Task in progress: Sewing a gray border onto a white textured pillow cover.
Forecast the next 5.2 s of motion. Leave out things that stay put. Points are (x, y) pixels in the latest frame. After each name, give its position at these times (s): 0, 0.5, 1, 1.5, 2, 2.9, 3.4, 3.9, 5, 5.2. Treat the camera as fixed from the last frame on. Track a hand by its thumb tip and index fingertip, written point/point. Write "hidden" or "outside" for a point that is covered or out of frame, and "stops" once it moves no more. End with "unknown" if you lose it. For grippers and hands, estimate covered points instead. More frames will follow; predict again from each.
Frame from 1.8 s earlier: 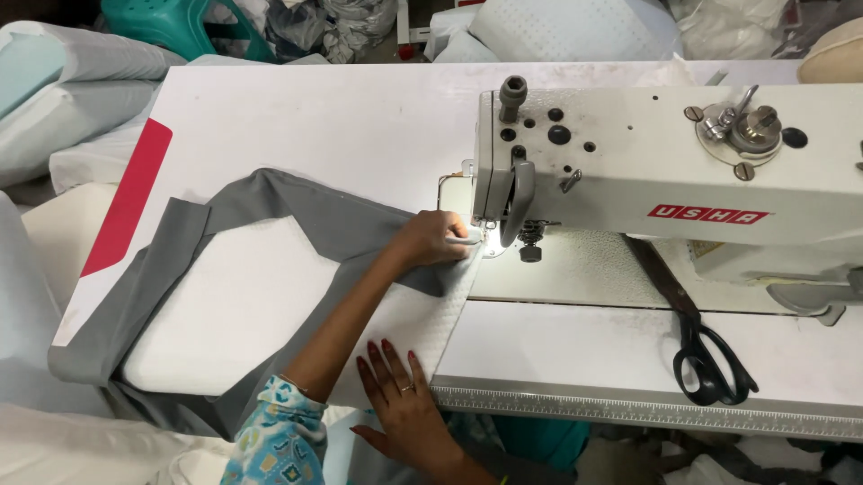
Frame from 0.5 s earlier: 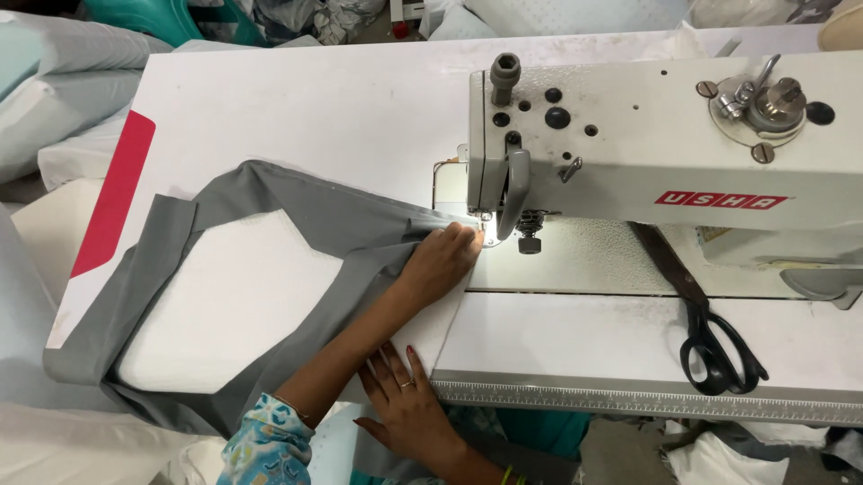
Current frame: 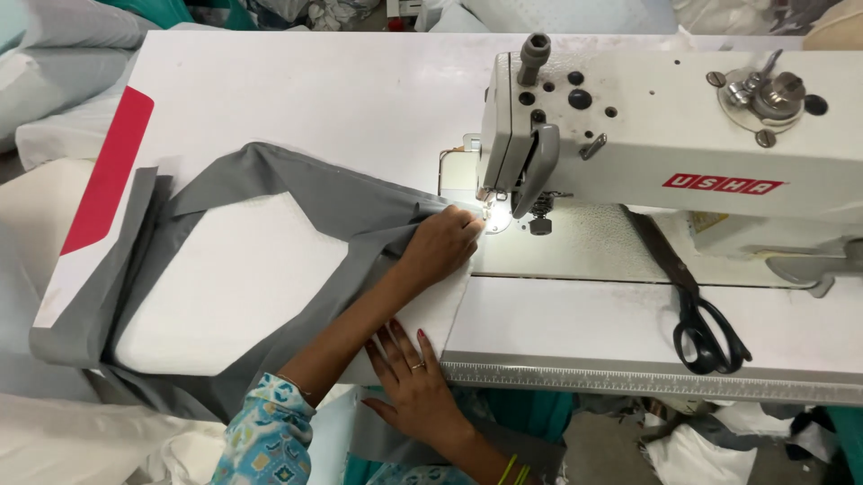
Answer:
white textured pillow cover: (249, 286) (255, 292) (255, 294) (284, 301) (293, 305) (307, 306) (317, 307) (316, 308) (315, 286) (323, 274)
gray fabric border strip: (380, 229) (384, 231) (386, 235) (414, 237) (426, 232) (464, 248) (467, 256) (469, 249) (459, 216) (460, 196)
left hand: (475, 241)/(478, 228) (484, 249)/(491, 230) (483, 247)/(490, 232) (490, 281)/(493, 258) (496, 263)/(500, 241) (485, 319)/(487, 301) (490, 330)/(488, 312) (489, 345)/(497, 316) (485, 293)/(489, 267) (485, 266)/(489, 242)
right hand: (364, 402)/(374, 346) (376, 406)/(384, 350) (378, 406)/(390, 349) (400, 408)/(411, 360) (412, 394)/(424, 348) (465, 383)/(468, 367) (521, 326)/(501, 304) (533, 331)/(509, 312) (526, 282)/(502, 266) (526, 254)/(497, 238)

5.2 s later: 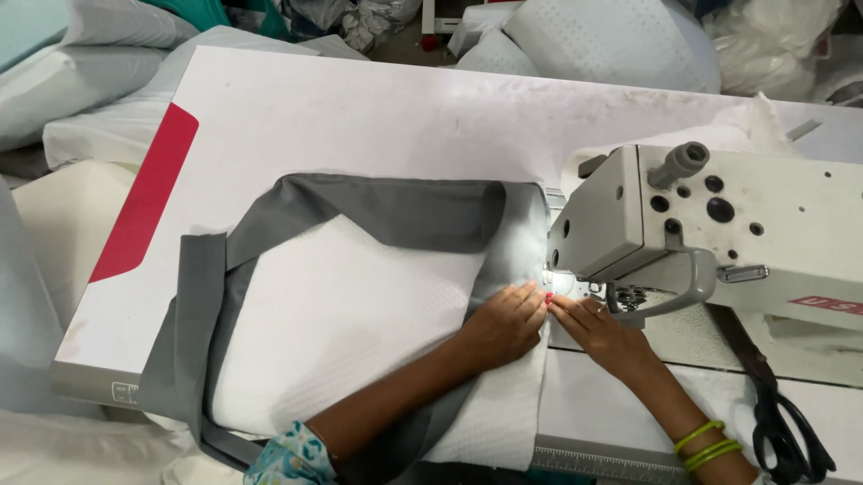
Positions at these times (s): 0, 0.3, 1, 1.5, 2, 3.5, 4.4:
white textured pillow cover: (357, 321) (350, 331) (387, 361) (367, 343) (361, 337) (378, 297) (373, 306)
gray fabric border strip: (512, 249) (511, 265) (536, 319) (518, 318) (516, 309) (511, 286) (514, 330)
left hand: (535, 329)/(541, 304) (492, 347)/(496, 314) (507, 409)/(509, 428) (506, 425)/(486, 418) (498, 353)/(502, 324) (414, 480)/(416, 458) outside
right hand: (580, 320)/(551, 301) (547, 372)/(546, 352) (539, 394)/(559, 366) (567, 403)/(546, 385) (564, 404)/(545, 387) (510, 464)/(503, 439) (546, 401)/(537, 392)

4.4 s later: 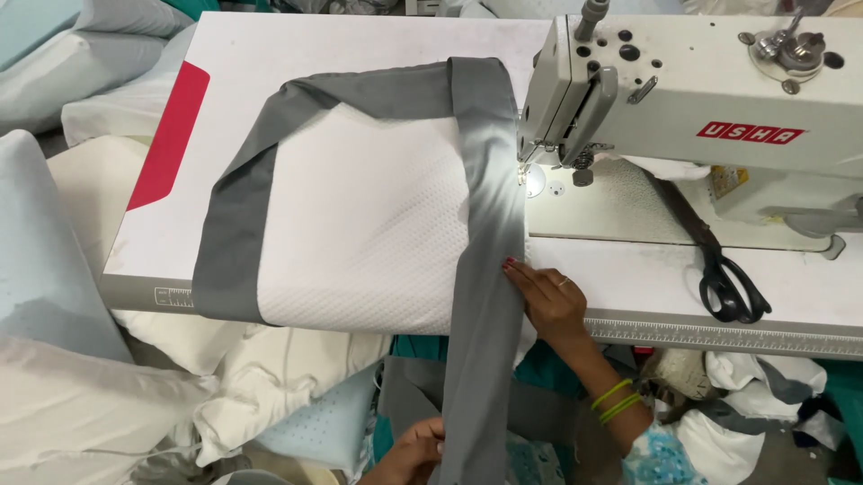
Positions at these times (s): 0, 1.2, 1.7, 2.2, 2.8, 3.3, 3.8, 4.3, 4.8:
white textured pillow cover: (367, 216) (356, 212) (357, 206) (369, 186) (375, 159) (373, 169) stops
gray fabric border strip: (491, 229) (483, 192) (485, 183) (489, 162) (496, 154) (491, 190) (485, 214) (485, 195) (485, 199)
left hand: (441, 441)/(464, 430) (477, 245)/(489, 221) (493, 262)/(494, 227) (491, 219)/(493, 187) (502, 226)/(504, 186) (490, 287)/(478, 247) (422, 402)/(423, 380) (197, 301)/(198, 300) (368, 312)/(364, 285)
right hand: (520, 278)/(510, 266) (537, 307)/(521, 296) (548, 309)/(527, 294) (531, 263)/(516, 247) (534, 271)/(515, 257) (536, 292)/(516, 280) (536, 294)/(514, 284) (530, 292)/(516, 285) (527, 294)/(518, 286)

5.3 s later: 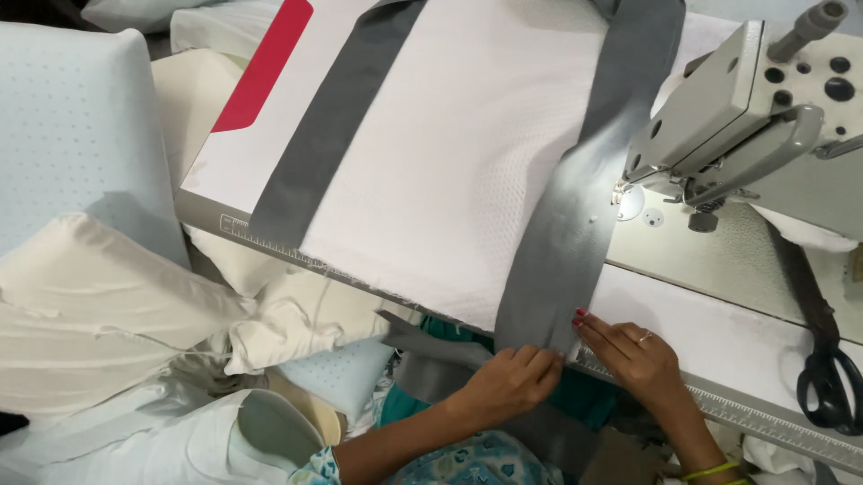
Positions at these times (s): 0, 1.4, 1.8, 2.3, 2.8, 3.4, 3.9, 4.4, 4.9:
white textured pillow cover: (458, 151) (467, 128) (466, 103) (458, 99) (460, 99) (462, 91) (461, 92) (469, 85) (468, 64)
gray fabric border strip: (573, 216) (589, 177) (593, 142) (582, 150) (581, 149) (587, 130) (584, 126) (594, 132) (589, 112)
left hand: (544, 375)/(555, 358) (577, 306)/(587, 265) (588, 255)/(598, 213) (569, 275)/(581, 263) (564, 280)/(575, 275) (575, 245)/(586, 238) (578, 229)/(586, 225) (541, 303)/(529, 251) (410, 221)/(404, 166)
right hand: (594, 335)/(586, 321) (604, 349)/(592, 331) (619, 292)/(604, 270) (612, 287)/(597, 266) (598, 297)/(592, 276) (617, 270)/(605, 244) (621, 257)/(603, 229) (622, 241)/(612, 217) (605, 223)/(609, 191)

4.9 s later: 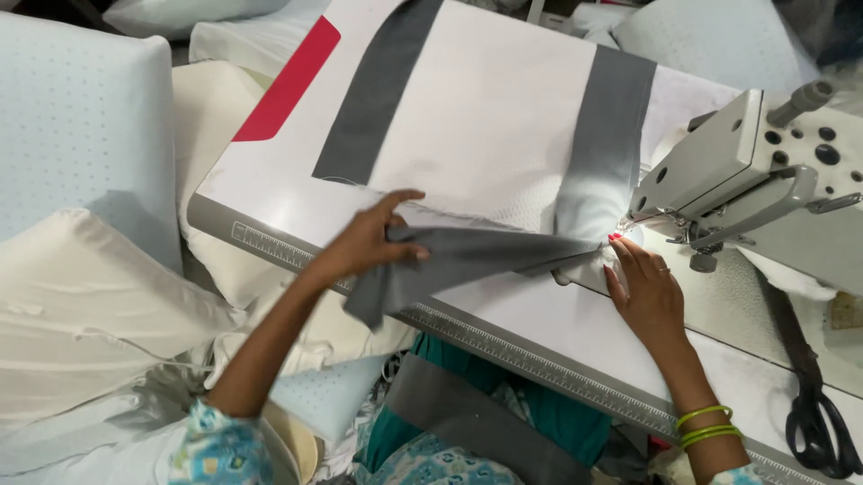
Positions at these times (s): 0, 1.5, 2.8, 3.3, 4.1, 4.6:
white textured pillow cover: (485, 115) (485, 120) (496, 116) (497, 112) (505, 110) (497, 109)
gray fabric border strip: (596, 168) (605, 180) (609, 171) (594, 184) (587, 184) (579, 180)
left hand: (423, 256)/(419, 203) (374, 210)/(374, 147) (587, 260)/(588, 242) (604, 262)/(598, 253) (573, 279)/(588, 268) (562, 277)/(586, 267)
right hand: (606, 271)/(610, 241) (609, 261)/(615, 244) (620, 272)/(621, 261) (613, 275)/(629, 255) (624, 271)/(623, 259) (621, 283)/(626, 278)

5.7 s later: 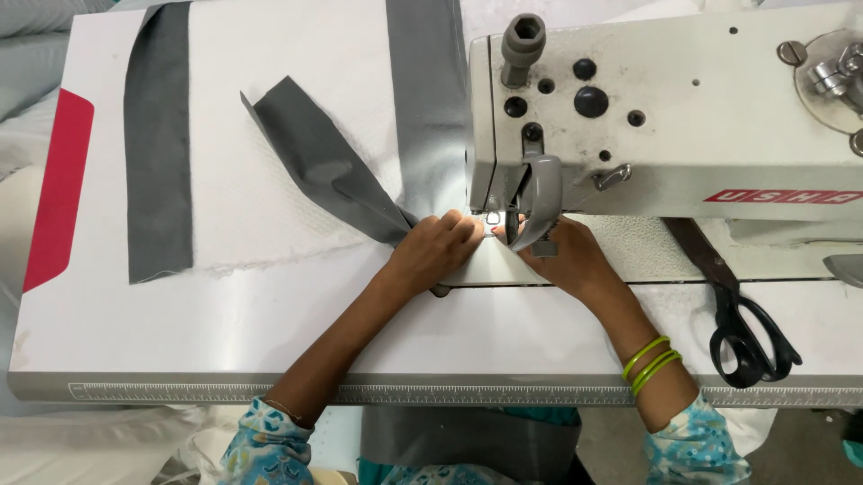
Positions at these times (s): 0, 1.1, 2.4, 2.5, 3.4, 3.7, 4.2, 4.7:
white textured pillow cover: (303, 61) (165, 248) (258, 195) (263, 189) (273, 227) (247, 235) (253, 241) (244, 227)
gray fabric border strip: (431, 148) (353, 169) (379, 217) (375, 210) (412, 185) (384, 209) (414, 195) (415, 190)
left hand: (462, 242)/(476, 227) (460, 273)/(439, 237) (285, 315)/(278, 286) (291, 356)/(287, 351) (295, 421)/(290, 409) (271, 364)/(248, 349) (503, 248)/(499, 237) (487, 255)/(495, 238)
right hand: (504, 240)/(503, 233) (355, 420)/(365, 351) (402, 411)/(404, 377) (395, 395)/(407, 355) (380, 394)/(372, 393) (432, 385)/(430, 365) (409, 395)/(427, 340) (531, 253)/(514, 230)

